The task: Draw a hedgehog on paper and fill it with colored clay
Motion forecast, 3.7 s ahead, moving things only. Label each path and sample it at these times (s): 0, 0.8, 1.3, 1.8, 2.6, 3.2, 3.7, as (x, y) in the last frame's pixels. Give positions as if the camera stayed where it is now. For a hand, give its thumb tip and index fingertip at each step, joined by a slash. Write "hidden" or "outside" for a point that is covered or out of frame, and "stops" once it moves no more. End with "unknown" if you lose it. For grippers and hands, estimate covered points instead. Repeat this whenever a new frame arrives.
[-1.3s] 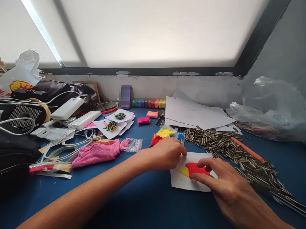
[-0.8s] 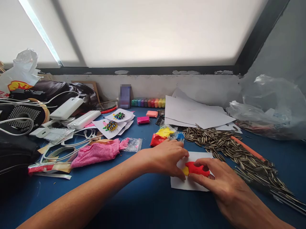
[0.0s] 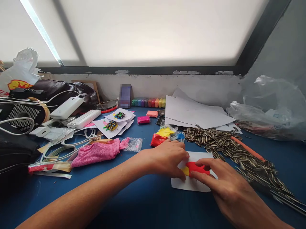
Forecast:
right hand: (214, 176)/(189, 173) (202, 177)/(195, 180) (200, 187)/(189, 183) (201, 181)/(191, 182) (208, 177)/(192, 174) (206, 177)/(192, 176) (209, 175)/(191, 170)

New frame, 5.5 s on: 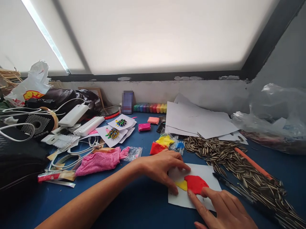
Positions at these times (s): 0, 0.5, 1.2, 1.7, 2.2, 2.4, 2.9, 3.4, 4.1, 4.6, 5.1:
left hand: (182, 200)/(192, 174) (182, 201)/(192, 174) (182, 201)/(192, 174) (183, 202)/(193, 174) (187, 199)/(193, 175) (188, 178)/(192, 172) (187, 164)/(186, 167) (184, 161)/(185, 163) (186, 210)/(200, 174) stops

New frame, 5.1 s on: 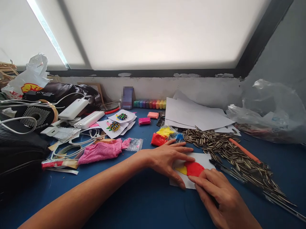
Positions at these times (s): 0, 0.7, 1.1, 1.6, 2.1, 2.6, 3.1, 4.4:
right hand: (199, 184)/(188, 180) (196, 182)/(189, 167) (196, 183)/(194, 163) (200, 182)/(196, 164) (198, 193)/(198, 165) (196, 198)/(192, 170) (201, 190)/(202, 167) (204, 200)/(201, 175)

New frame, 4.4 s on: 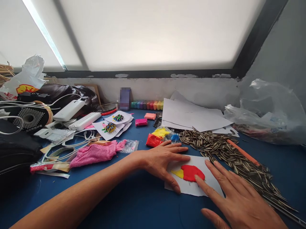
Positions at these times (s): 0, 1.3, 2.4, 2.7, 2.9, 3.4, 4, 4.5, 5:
bag of red clay: (154, 141) (154, 141) (154, 141) (154, 141) (154, 141) (154, 141) (154, 141) (152, 136) (145, 136)
right hand: (200, 204)/(197, 177) (196, 198)/(191, 174) (194, 192)/(190, 166) (201, 187)/(199, 159) (195, 198)/(196, 167) (200, 211)/(196, 176) (213, 172)/(206, 176) (204, 169)/(194, 169) (204, 168)/(195, 169)

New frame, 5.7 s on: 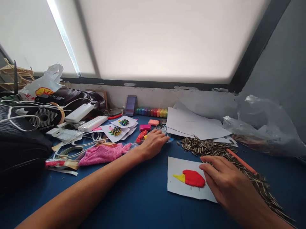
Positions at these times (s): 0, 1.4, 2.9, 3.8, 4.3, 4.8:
bag of yellow clay: (146, 137) (151, 142) stops
bag of blue clay: (169, 139) (176, 150) (162, 136) stops
clear bag of black clay: (163, 130) (163, 130) (191, 154) (190, 158) (189, 150) (190, 153)
left hand: (165, 139)/(170, 141) (154, 137)/(155, 131) (188, 146)/(187, 149) (196, 155)/(191, 158) (191, 152)/(191, 143) (197, 158)/(191, 152)
right hand: (207, 170)/(199, 170) (189, 153)/(187, 159) (203, 148)/(198, 162) (198, 159)/(198, 166) (201, 155)/(203, 160) (198, 156)/(192, 154)

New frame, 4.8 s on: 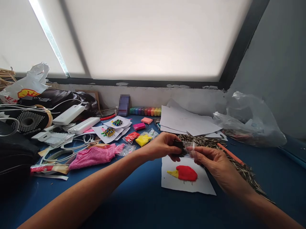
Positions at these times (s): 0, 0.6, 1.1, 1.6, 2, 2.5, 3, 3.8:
clear bag of black clay: (182, 149) (182, 149) (182, 149) (182, 146) (166, 141) (167, 143) stops
left hand: (188, 153)/(183, 148) (192, 157)/(184, 151) (192, 153)/(184, 150) (187, 151)/(183, 148) (163, 139)/(168, 132) (162, 140)/(168, 137) (167, 139)/(168, 136) (169, 138)/(169, 137)
right hand: (189, 151)/(185, 150) (187, 155)/(185, 157) (189, 154)/(188, 155) (191, 153)/(191, 156) (193, 148)/(190, 150) (187, 153)/(186, 158) (189, 151)/(188, 158) (190, 160)/(191, 165)

